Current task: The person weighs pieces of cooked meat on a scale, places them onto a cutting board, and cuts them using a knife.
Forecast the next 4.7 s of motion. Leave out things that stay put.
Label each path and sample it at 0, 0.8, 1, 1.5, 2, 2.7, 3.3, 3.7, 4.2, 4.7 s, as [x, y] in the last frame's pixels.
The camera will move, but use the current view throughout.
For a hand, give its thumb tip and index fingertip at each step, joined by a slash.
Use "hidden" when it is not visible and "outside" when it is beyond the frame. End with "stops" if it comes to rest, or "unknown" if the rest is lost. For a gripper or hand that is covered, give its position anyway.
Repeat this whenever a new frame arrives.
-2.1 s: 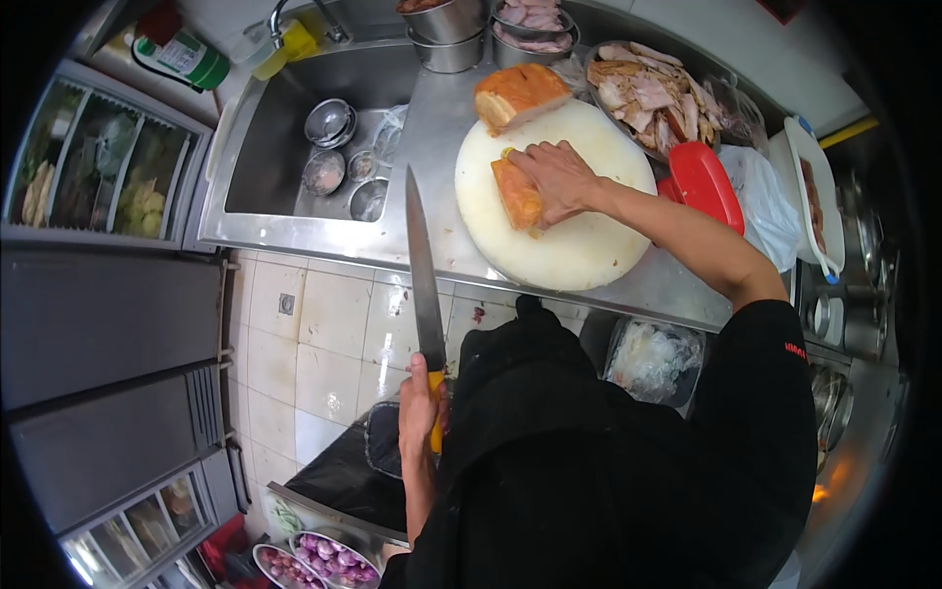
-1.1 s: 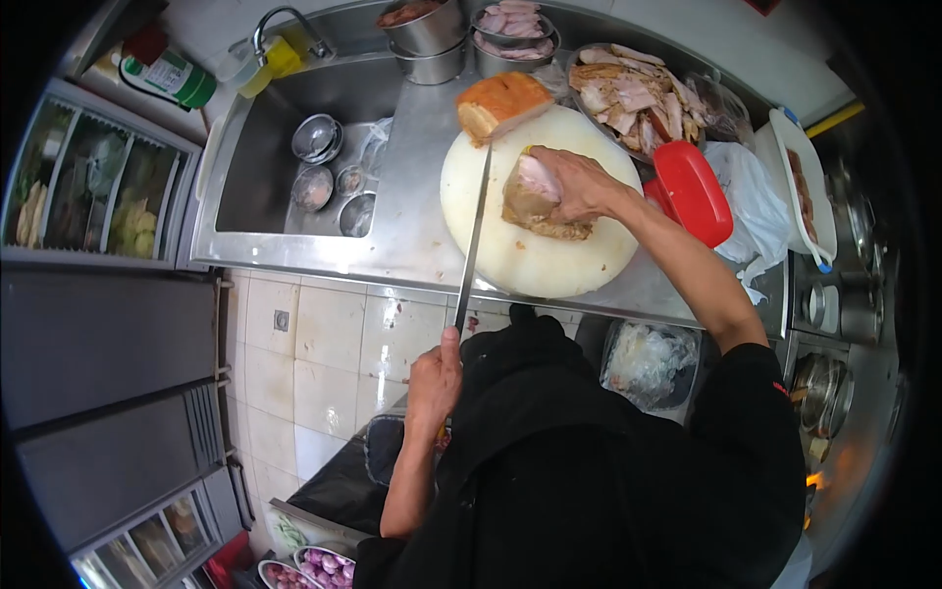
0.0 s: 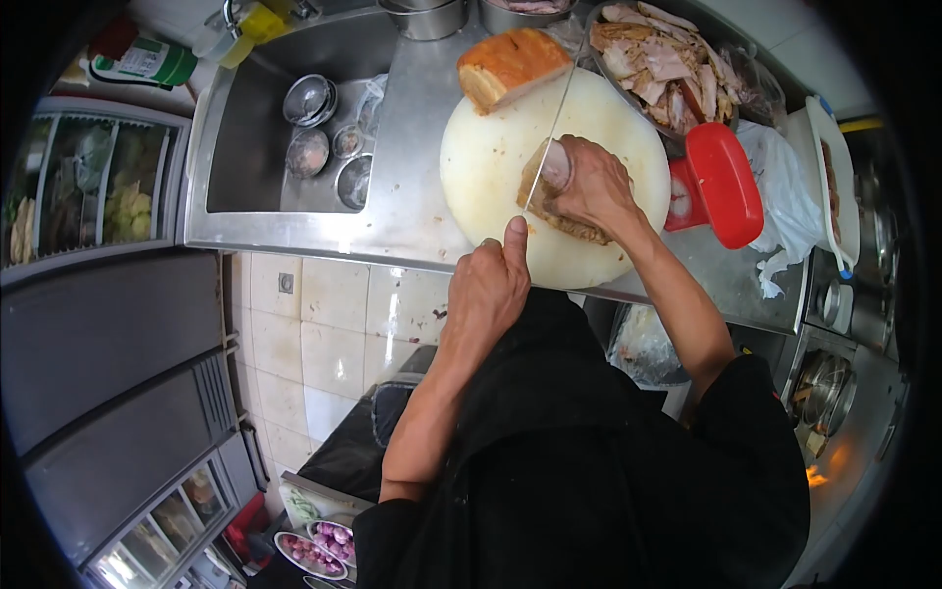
long knife with yellow handle: [540, 169] [542, 160] [533, 181] [520, 211] [497, 266] [505, 228] [429, 253] [408, 265] [414, 242] [481, 258]
block of roast pork: [556, 188] [563, 190] [560, 190] [561, 189] [562, 193] [566, 156] [547, 225] [547, 225] [547, 225] [539, 207]
long pork slice: hidden hidden hidden hidden hidden [489, 160] [487, 147] [490, 104] [630, 69] [659, 99]
left hand: [516, 219]/[503, 273] [508, 214]/[502, 230] [504, 260]/[490, 284] [496, 284]/[482, 308] [470, 324]/[456, 356] [471, 298]/[459, 336] [422, 339]/[445, 379] [414, 336]/[444, 368] [419, 317]/[446, 357] [466, 332]/[476, 372]
right hand: [561, 190]/[567, 161] [557, 190]/[566, 165] [553, 190]/[565, 167] [544, 191]/[561, 163] [551, 195]/[558, 160] [562, 175]/[573, 137] [496, 180]/[505, 142] [508, 108]/[510, 89] [643, 115]/[632, 66] [564, 246]/[582, 175]

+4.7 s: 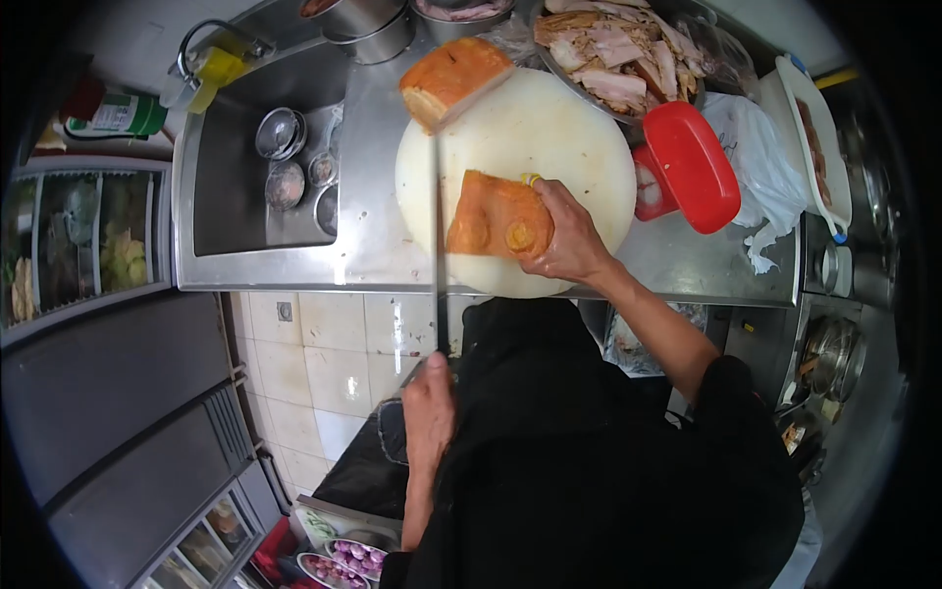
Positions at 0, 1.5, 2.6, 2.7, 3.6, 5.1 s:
long knife with yellow handle: [440, 280] [493, 264] [492, 280] [495, 263] [505, 261] [503, 234]
block of roast pork: [499, 218] [495, 217] [492, 220] [493, 218] [497, 241] [497, 241]
left hand: [430, 355]/[449, 390] [474, 350]/[471, 385] [471, 367]/[465, 399] [477, 341]/[470, 376] [497, 316]/[485, 343] [490, 285]/[487, 326]
right hand: [523, 257]/[532, 181] [515, 212]/[528, 182] [511, 212]/[525, 185] [511, 213]/[524, 185] [462, 149]/[470, 141] [462, 151]/[462, 126]

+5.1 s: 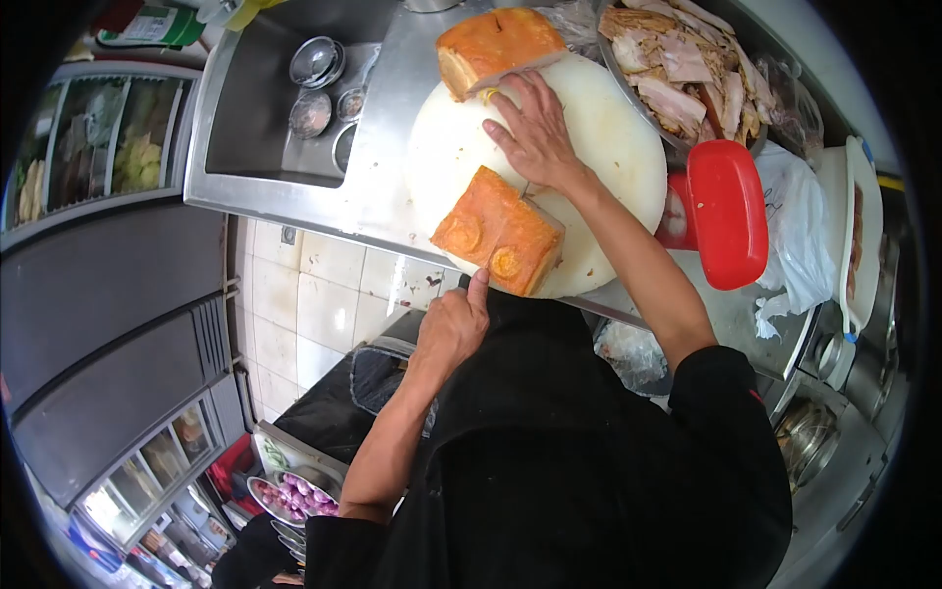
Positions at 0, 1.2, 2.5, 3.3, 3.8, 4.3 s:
long knife with yellow handle: [508, 224] [477, 181] [432, 248] [515, 249] [533, 211] [539, 200]
block of roast pork: [497, 231] [606, 214] [563, 215] [548, 218] stops
left hand: [479, 274]/[468, 312] [427, 254]/[415, 290] [397, 308]/[406, 351] [463, 323]/[451, 350] [484, 280]/[468, 318] [496, 263]/[479, 301]
right hand: [487, 128]/[494, 101] [607, 230]/[601, 192] [580, 205]/[619, 174] [549, 205]/[578, 186] stops

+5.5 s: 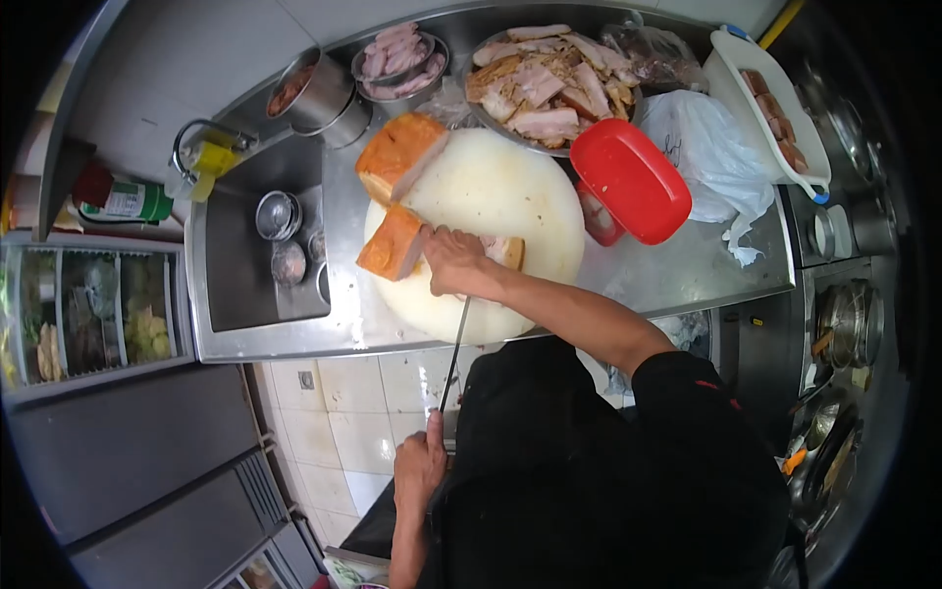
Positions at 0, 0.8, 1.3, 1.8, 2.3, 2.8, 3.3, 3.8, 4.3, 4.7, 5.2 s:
long knife with yellow handle: [456, 350] [435, 340] [440, 327] [417, 346] [406, 346] [393, 343] [373, 347] [400, 356] [436, 365] [438, 349] [430, 325]
block of roast pork: [503, 252] [503, 252] [503, 252] [497, 274] [489, 254] [627, 168] [640, 174] [640, 174] [640, 174] [642, 170] [572, 146]
pork end slice with browned edge: hidden [630, 81] [554, 120] stops
left hand: [433, 412]/[435, 451] [424, 404]/[435, 445] [427, 392]/[434, 433] [404, 409]/[418, 445] [388, 410]/[400, 444] [375, 410]/[384, 442] [361, 414]/[371, 449] [380, 417]/[387, 449] [410, 416]/[414, 448] [416, 411]/[422, 445] [420, 395]/[437, 433]
right hand: [440, 284]/[433, 237] [616, 57]/[629, 58] [564, 109]/[558, 82] [515, 291]/[484, 259] [502, 263]/[496, 226] [628, 187]/[647, 138] [625, 241]/[664, 241] [640, 223]/[664, 218] [665, 277]/[683, 270] [653, 187]/[662, 131] [584, 180]/[578, 119]

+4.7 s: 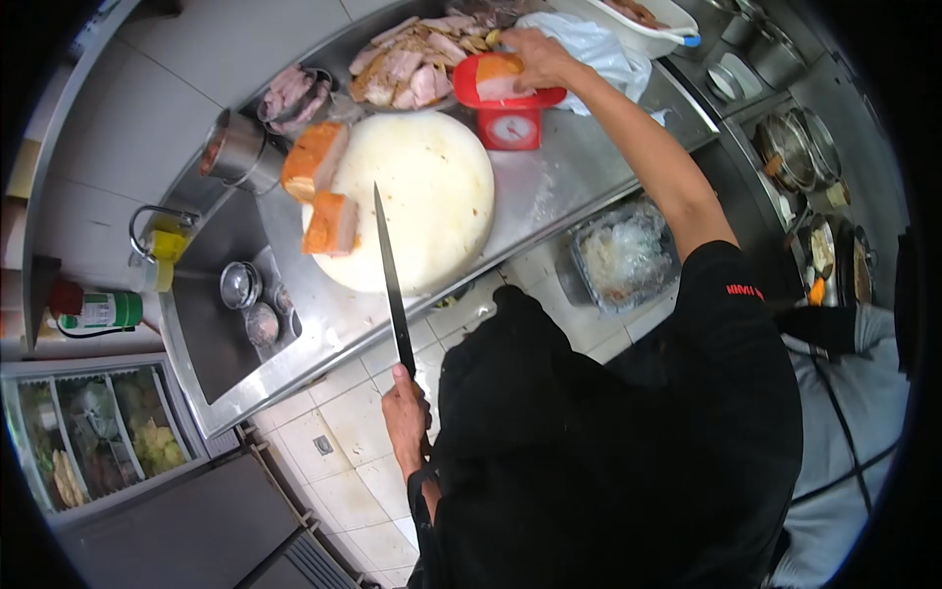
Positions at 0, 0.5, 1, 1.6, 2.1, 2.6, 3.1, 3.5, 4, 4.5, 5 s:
long knife with yellow handle: [393, 294] [377, 274] [387, 269] [391, 224] [401, 223] [404, 228] [394, 202] [393, 195] [405, 222] [420, 252] [417, 271]
block of roast pork: [502, 77] [431, 79] [414, 193] [405, 196] [404, 189] [402, 187] [406, 187] [407, 190] [409, 197] [405, 198] [409, 189]
thin pink pork slice: hidden hidden hidden hidden hidden hidden hidden hidden [369, 197] [369, 197] [379, 232]
left hand: [394, 364]/[416, 403] [389, 340]/[422, 377] [394, 329]/[428, 364] [396, 279]/[422, 322] [405, 274]/[428, 319] [406, 279]/[429, 323] [405, 256]/[422, 294] [407, 247]/[424, 283] [413, 267]/[436, 305] [431, 305]/[452, 347] [423, 317]/[451, 365]
right hand: [518, 84]/[502, 41] [451, 96]/[428, 59] [422, 179]/[416, 156] [402, 187]/[397, 169] [399, 191]/[393, 160] [395, 190]/[393, 163] [399, 192]/[395, 170] [399, 191]/[395, 172] [403, 188]/[396, 176] [390, 186]/[377, 172] [382, 227]/[367, 221]

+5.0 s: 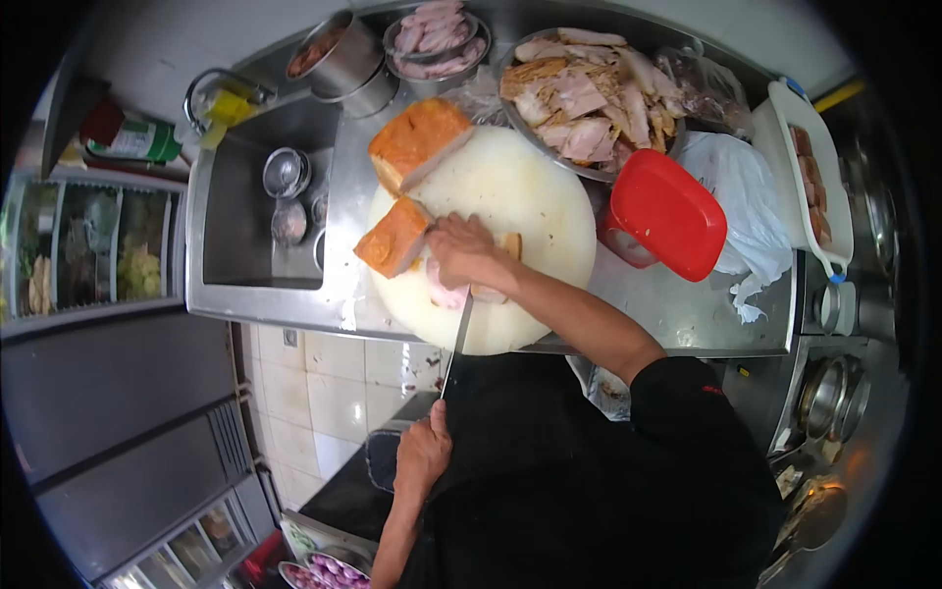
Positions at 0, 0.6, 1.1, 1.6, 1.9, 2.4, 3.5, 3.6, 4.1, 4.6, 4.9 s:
long knife with yellow handle: [458, 342] [457, 347] [423, 330] [391, 335] [391, 338] [404, 356] [418, 335] [427, 321] [459, 292] [456, 306] [463, 294]
block of roast pork: [500, 262] [500, 262] [489, 269] [497, 265] [646, 192] [668, 204] [483, 284] stops
thin pink pork slice: [445, 283] [562, 54] [579, 65] stops
left hand: [438, 401]/[438, 437] [436, 413]/[441, 444] [412, 410]/[431, 445] [380, 409]/[402, 443] [374, 408]/[389, 441] [381, 420]/[395, 445] [395, 398]/[413, 427] [405, 387]/[420, 416] [430, 363]/[432, 390] [429, 370]/[430, 398] [441, 358]/[438, 384]
right hand: [450, 271]/[440, 249] [560, 49]/[574, 32] [515, 277]/[476, 248] [512, 275]/[503, 237] [636, 222]/[656, 161] [659, 227]/[680, 164] [501, 296]/[499, 267] [491, 314]/[490, 281] [487, 300]/[488, 261] stops

